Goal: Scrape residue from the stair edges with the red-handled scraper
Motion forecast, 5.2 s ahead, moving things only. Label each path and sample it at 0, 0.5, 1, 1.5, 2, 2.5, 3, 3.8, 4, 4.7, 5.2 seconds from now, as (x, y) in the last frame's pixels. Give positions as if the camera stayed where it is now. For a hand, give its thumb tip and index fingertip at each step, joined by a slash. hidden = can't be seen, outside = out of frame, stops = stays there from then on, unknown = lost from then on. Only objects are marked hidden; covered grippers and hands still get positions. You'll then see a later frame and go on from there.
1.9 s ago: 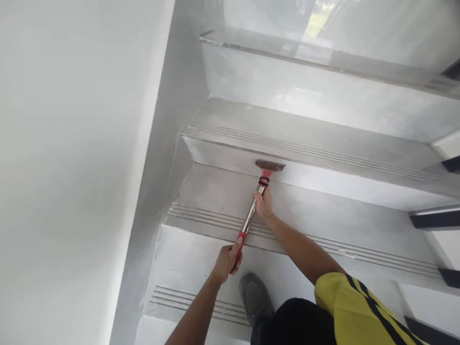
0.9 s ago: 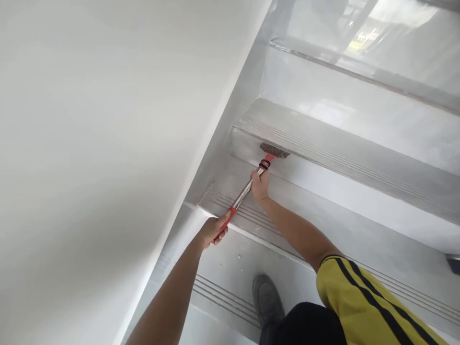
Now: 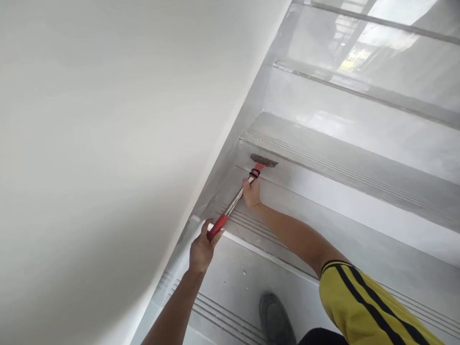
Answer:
red-handled scraper: (236, 198) (234, 189) (234, 204) (240, 201) (239, 199) (241, 199) (240, 193) (240, 198) (240, 199) (240, 193) (238, 200)
left hand: (221, 228)/(212, 219) (218, 225)/(213, 212) (219, 236)/(217, 228) (231, 233)/(232, 227) (233, 229)/(232, 221) stops

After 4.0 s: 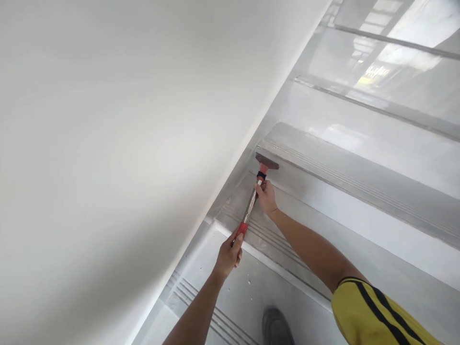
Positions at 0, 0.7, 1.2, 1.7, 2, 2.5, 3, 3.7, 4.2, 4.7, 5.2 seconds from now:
red-handled scraper: (252, 204) (252, 198) (250, 205) (260, 203) (265, 207) (274, 222) (294, 225) (284, 239) (252, 254) (240, 278) (222, 318)
left hand: (242, 232)/(240, 224) (241, 232)/(240, 224) (241, 232)/(239, 224) (253, 238)/(249, 230) (258, 243)/(253, 233) (270, 251)/(264, 242) (290, 264)/(281, 252) (276, 292)/(266, 270) (240, 327)/(241, 292) outside/(226, 316) outside
right hand: (256, 181)/(260, 182) (256, 181)/(260, 182) (255, 181)/(259, 182) (265, 185)/(268, 185) (271, 189)/(274, 190) (280, 197)/(283, 197) (296, 205)/(299, 202) (288, 214)/(287, 215) (254, 227)/(258, 228) (239, 256)/(243, 249) (219, 308)/(221, 292)

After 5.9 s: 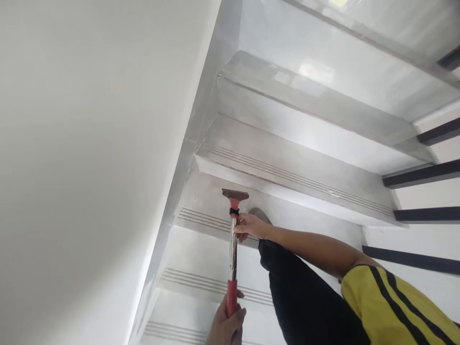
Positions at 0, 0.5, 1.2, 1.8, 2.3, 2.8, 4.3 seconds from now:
red-handled scraper: (234, 253) (244, 256) (283, 213) (301, 239) (274, 207) (328, 229) (293, 211)
left hand: (245, 306)/(242, 299) (261, 317)/(261, 297) (258, 308)/(265, 311) (247, 300)/(253, 306) (236, 295)/(239, 297) (258, 281)/(257, 286) (256, 292)/(254, 296)
right hand: (233, 231)/(237, 228) (239, 234)/(242, 233) (269, 197)/(271, 197) (285, 213)/(289, 218) (257, 199)/(264, 203) (306, 214)/(313, 222) (282, 202)/(288, 209)

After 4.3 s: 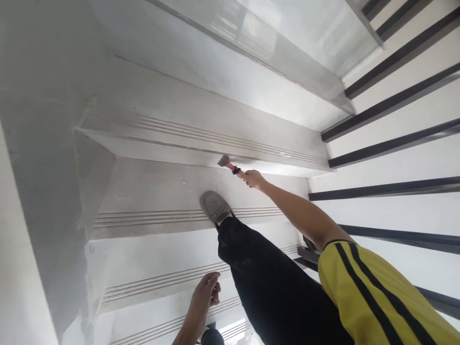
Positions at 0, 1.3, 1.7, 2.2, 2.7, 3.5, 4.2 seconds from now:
red-handled scraper: (250, 180) hidden (257, 188) (239, 181) (238, 190) (204, 190) (243, 201)
left hand: (220, 273)/(221, 276) (222, 269)/(222, 273) (227, 263)/(227, 268) (222, 267)/(223, 270) (208, 272)/(213, 272) (193, 265)/(200, 261) (185, 269)/(192, 265)

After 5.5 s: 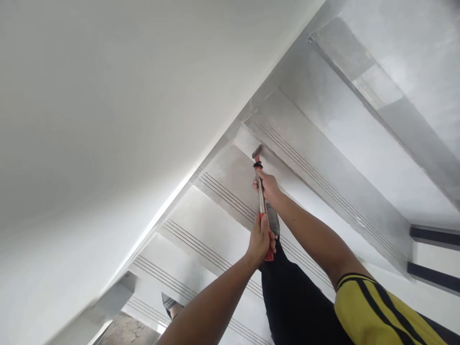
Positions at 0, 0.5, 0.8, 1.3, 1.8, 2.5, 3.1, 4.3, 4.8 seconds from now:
red-handled scraper: (262, 201) (257, 203) (240, 183) (239, 182) (239, 188) (254, 203) (252, 201) (236, 184) (238, 187)
left hand: (267, 216)/(266, 212) (261, 216)/(262, 217) (245, 191)/(246, 196) (243, 193)/(245, 199) (243, 196)/(246, 201) (255, 213)/(257, 218) (254, 212)/(255, 214) (241, 194)/(243, 198) (242, 196)/(244, 201)
right hand: (256, 167)/(258, 176) (255, 170)/(258, 179) (235, 151)/(238, 159) (234, 155)/(238, 159) (235, 166)/(238, 165) (250, 180)/(252, 180) (248, 178)/(251, 179) (232, 163)/(236, 163) (233, 166)/(236, 167)

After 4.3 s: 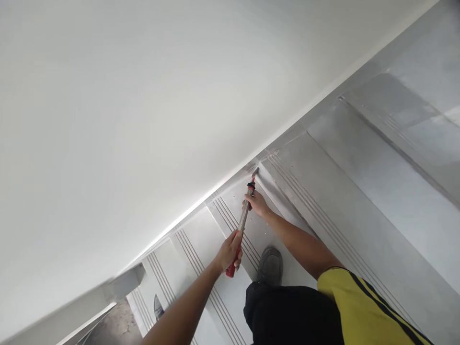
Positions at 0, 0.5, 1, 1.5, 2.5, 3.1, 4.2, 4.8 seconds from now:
red-handled scraper: (243, 218) (244, 222) (246, 228) (247, 225) (252, 240) (253, 248) (250, 228) (243, 217)
left hand: (243, 232)/(247, 235) (243, 234)/(247, 238) (242, 243)/(245, 246) (246, 239)/(248, 245) (250, 254)/(252, 261) (237, 283)/(235, 267) (234, 252)/(229, 254) (226, 240)/(221, 242)
right hand: (244, 196)/(248, 197) (245, 199)/(249, 200) (248, 204)/(251, 206) (246, 201)/(250, 202) (255, 214)/(258, 217) (264, 231)/(262, 236) (258, 215)/(258, 214) (250, 204)/(250, 204)

